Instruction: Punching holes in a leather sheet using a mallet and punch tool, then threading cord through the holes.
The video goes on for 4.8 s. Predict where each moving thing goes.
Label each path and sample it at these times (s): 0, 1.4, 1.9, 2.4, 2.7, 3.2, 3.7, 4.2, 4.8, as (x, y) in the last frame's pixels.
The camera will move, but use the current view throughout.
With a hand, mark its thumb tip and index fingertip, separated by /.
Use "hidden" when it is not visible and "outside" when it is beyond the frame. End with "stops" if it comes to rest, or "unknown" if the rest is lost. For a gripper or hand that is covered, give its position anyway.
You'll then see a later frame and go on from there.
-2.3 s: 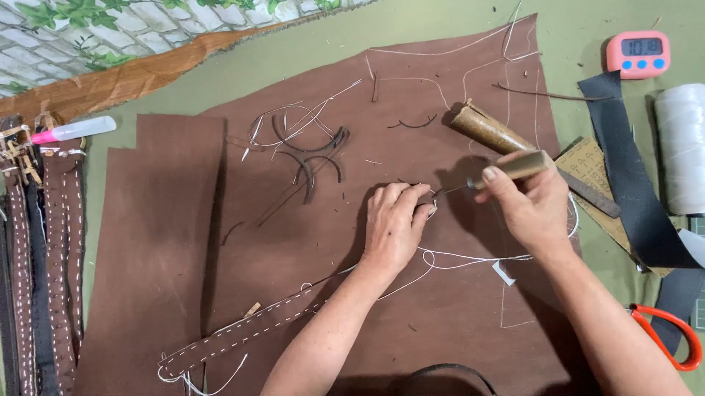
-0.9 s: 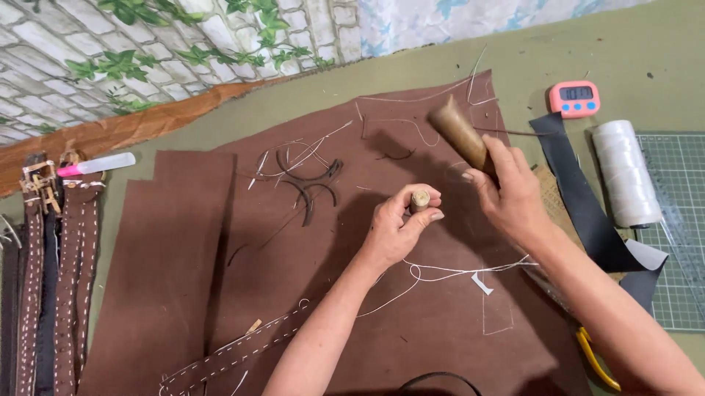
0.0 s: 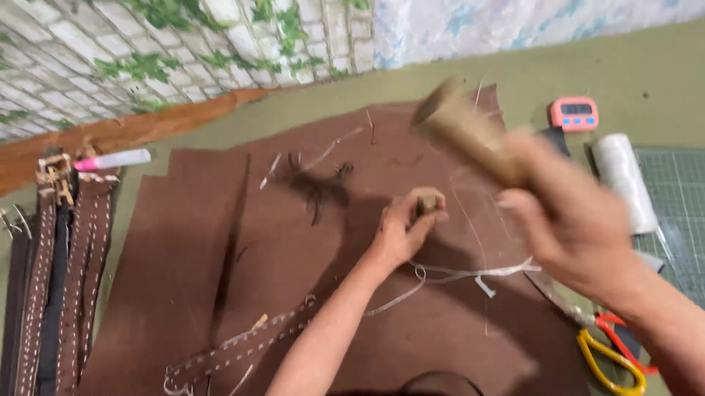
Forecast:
wooden-handled awl: (425, 206) (419, 214) (469, 233) (497, 220) (491, 220) (476, 224) (475, 223) (456, 207) (426, 197)
large wooden-handled chisel (mallet): (518, 176) (517, 202) stops
left hand: (441, 214)/(439, 204) (411, 230)/(409, 219) (405, 231)/(411, 222) (399, 233)/(413, 216) (400, 229)/(413, 221) (393, 237)/(409, 219) (397, 232)/(414, 221) (401, 232)/(408, 221) (421, 206)/(423, 178)
right hand: (512, 202)/(514, 148) (408, 221)/(412, 204) (457, 240)/(461, 228) (497, 238)/(507, 215) (491, 226)/(497, 212) (480, 225)/(483, 216) (476, 224)/(480, 216) (441, 210)/(448, 195) (414, 213)/(430, 205)

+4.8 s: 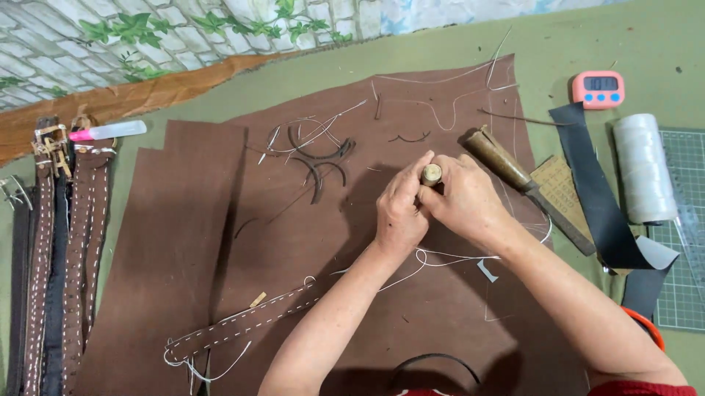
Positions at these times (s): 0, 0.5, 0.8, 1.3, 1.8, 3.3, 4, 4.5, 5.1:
wooden-handled awl: (432, 176) (423, 175) (428, 179) (415, 186) (427, 182) (495, 194) (483, 193) (479, 190) (477, 189)
large wooden-handled chisel (mallet): (530, 190) (516, 183) (599, 135) (475, 180) (516, 178) (531, 176) stops
left hand: (426, 185)/(429, 155) (444, 187)/(424, 165) (446, 188)/(435, 174) (430, 184)/(416, 186) (443, 189)/(429, 173) (421, 231)/(419, 202) stops
right hand: (418, 193)/(435, 184) (494, 185)/(504, 155) (583, 166)/(580, 151) (450, 205)/(448, 147) (463, 188)/(465, 137) (494, 211)/(507, 194) (484, 187)/(487, 187) (478, 184)/(482, 183) (474, 184)/(479, 184)

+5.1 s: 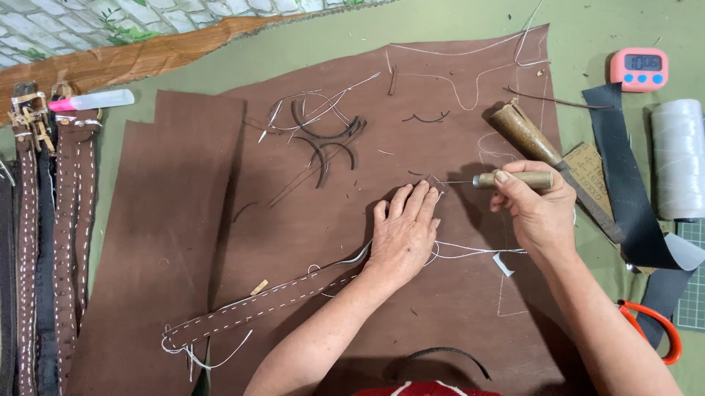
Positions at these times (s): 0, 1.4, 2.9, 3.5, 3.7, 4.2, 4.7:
wooden-handled awl: (500, 180) (458, 172) (439, 177) (454, 175) (465, 174) (491, 178) (497, 190)
large wooden-handled chisel (mallet): (560, 165) (560, 165) (513, 177) (535, 190) stops
left hand: (434, 221)/(433, 192) (480, 178)/(480, 148) (455, 178)/(436, 183) (475, 182)/(470, 160) (446, 195)/(442, 166) (457, 241)/(443, 202) (458, 241)/(444, 201)
right hand: (497, 175)/(502, 174) (449, 175)/(448, 164) (482, 202)/(486, 138) (453, 194)/(478, 145) (440, 182)/(456, 155) (475, 184)/(482, 169) (488, 199)/(502, 182)

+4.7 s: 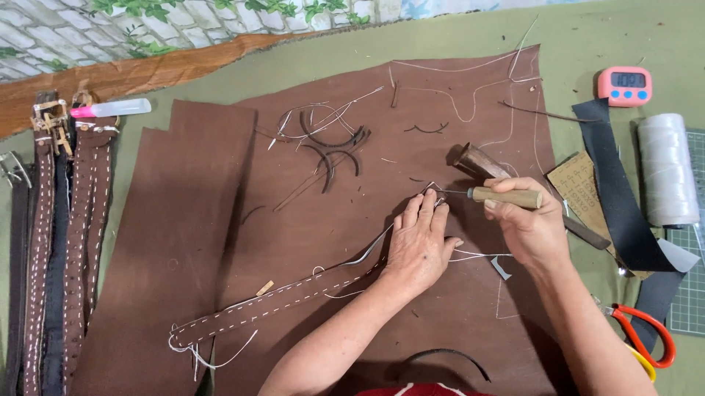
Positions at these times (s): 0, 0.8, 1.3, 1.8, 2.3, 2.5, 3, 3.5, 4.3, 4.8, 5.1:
wooden-handled awl: (493, 196) (501, 193) (494, 190) (493, 188) (489, 187) (489, 187) (486, 182) (451, 175) (439, 169) (445, 175) (441, 171)
large wooden-handled chisel (mallet): (531, 198) (531, 198) (531, 198) (531, 198) (531, 198) (531, 198) (531, 198) (531, 198) (530, 195) (511, 187) (534, 158)
left hand: (457, 245)/(444, 206) (457, 245)/(444, 208) (457, 244)/(444, 209) (456, 245)/(444, 208) (457, 244)/(444, 209) (457, 244)/(444, 209) (456, 245)/(443, 208) (426, 192)/(414, 164) (459, 180)/(449, 154) (448, 181)/(444, 173) (449, 180)/(448, 160)
right hand: (485, 204)/(498, 188) (498, 186)/(505, 183) (492, 182)/(500, 179) (491, 178)/(498, 178) (487, 177)/(494, 176) (486, 177)/(493, 176) (471, 176)/(485, 170) (432, 181)/(439, 165) (499, 194)/(512, 167) (475, 196)/(479, 141) (514, 178)/(506, 138)

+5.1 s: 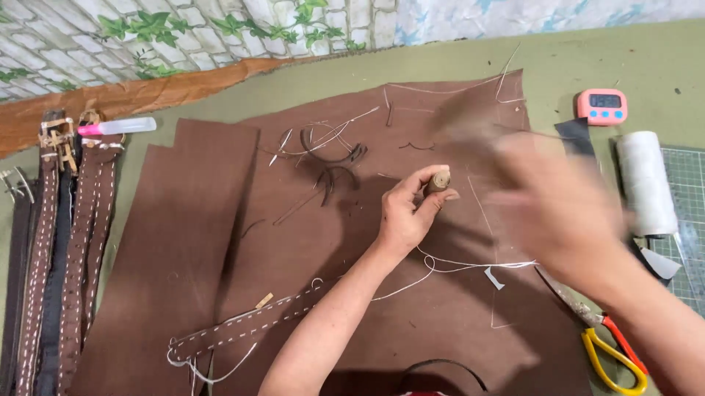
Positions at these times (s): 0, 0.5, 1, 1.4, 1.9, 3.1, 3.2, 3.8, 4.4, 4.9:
wooden-handled awl: (437, 184) (433, 189) (440, 198) (477, 203) (490, 214) (495, 193) (487, 196) (482, 203) (472, 207) (466, 214)
large wooden-handled chisel (mallet): (523, 171) (523, 190) (528, 187) stops
left hand: (445, 192)/(444, 173) (454, 199)/(443, 175) (445, 213)/(436, 185) (426, 217)/(424, 210) (426, 218)/(425, 213) (432, 215)/(426, 202) (435, 216)/(428, 203) (435, 197)/(434, 187) (427, 185)/(425, 182) (427, 183)/(424, 181)
right hand: (506, 189)/(497, 153) (493, 183)/(500, 155) (432, 206)/(431, 199) (450, 203)/(456, 191) (473, 217)/(482, 202) (538, 186)/(495, 179) (528, 189)/(488, 189) (486, 207)/(473, 192) (477, 208)/(465, 200) (462, 220)/(456, 213)

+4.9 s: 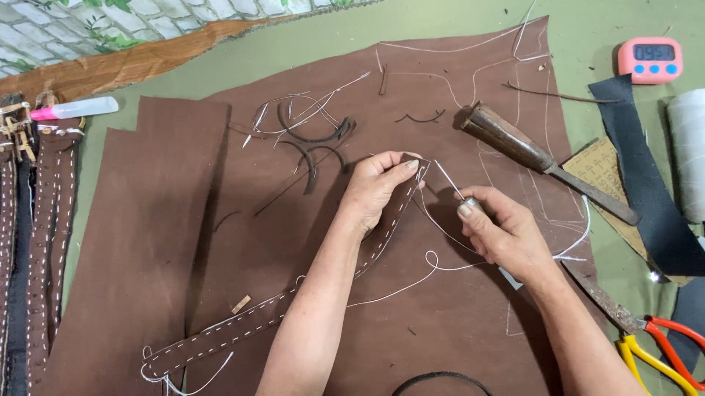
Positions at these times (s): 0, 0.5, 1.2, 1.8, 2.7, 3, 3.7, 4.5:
wooden-handled awl: (468, 202) (467, 203) (461, 207) (459, 215) hidden hidden hidden hidden
brown leather strap with white stitching and thread: (286, 306) (284, 306) (284, 305) (280, 312) (310, 314) (311, 311) (311, 308) (322, 303)
left hand: (420, 165)/(417, 163) (414, 162)/(412, 162) (418, 166)/(411, 152) (431, 207)/(437, 180) (470, 241)/(484, 214) (472, 243)/(489, 216) (463, 242)/(483, 223) (476, 240)/(472, 188)
right hand: (463, 209)/(456, 200) (460, 207)/(455, 201) (450, 220)/(448, 202) (446, 225)/(444, 208) (486, 211)/(470, 228) (492, 223)/(464, 226) (477, 226)/(454, 232) (503, 217)/(489, 235)

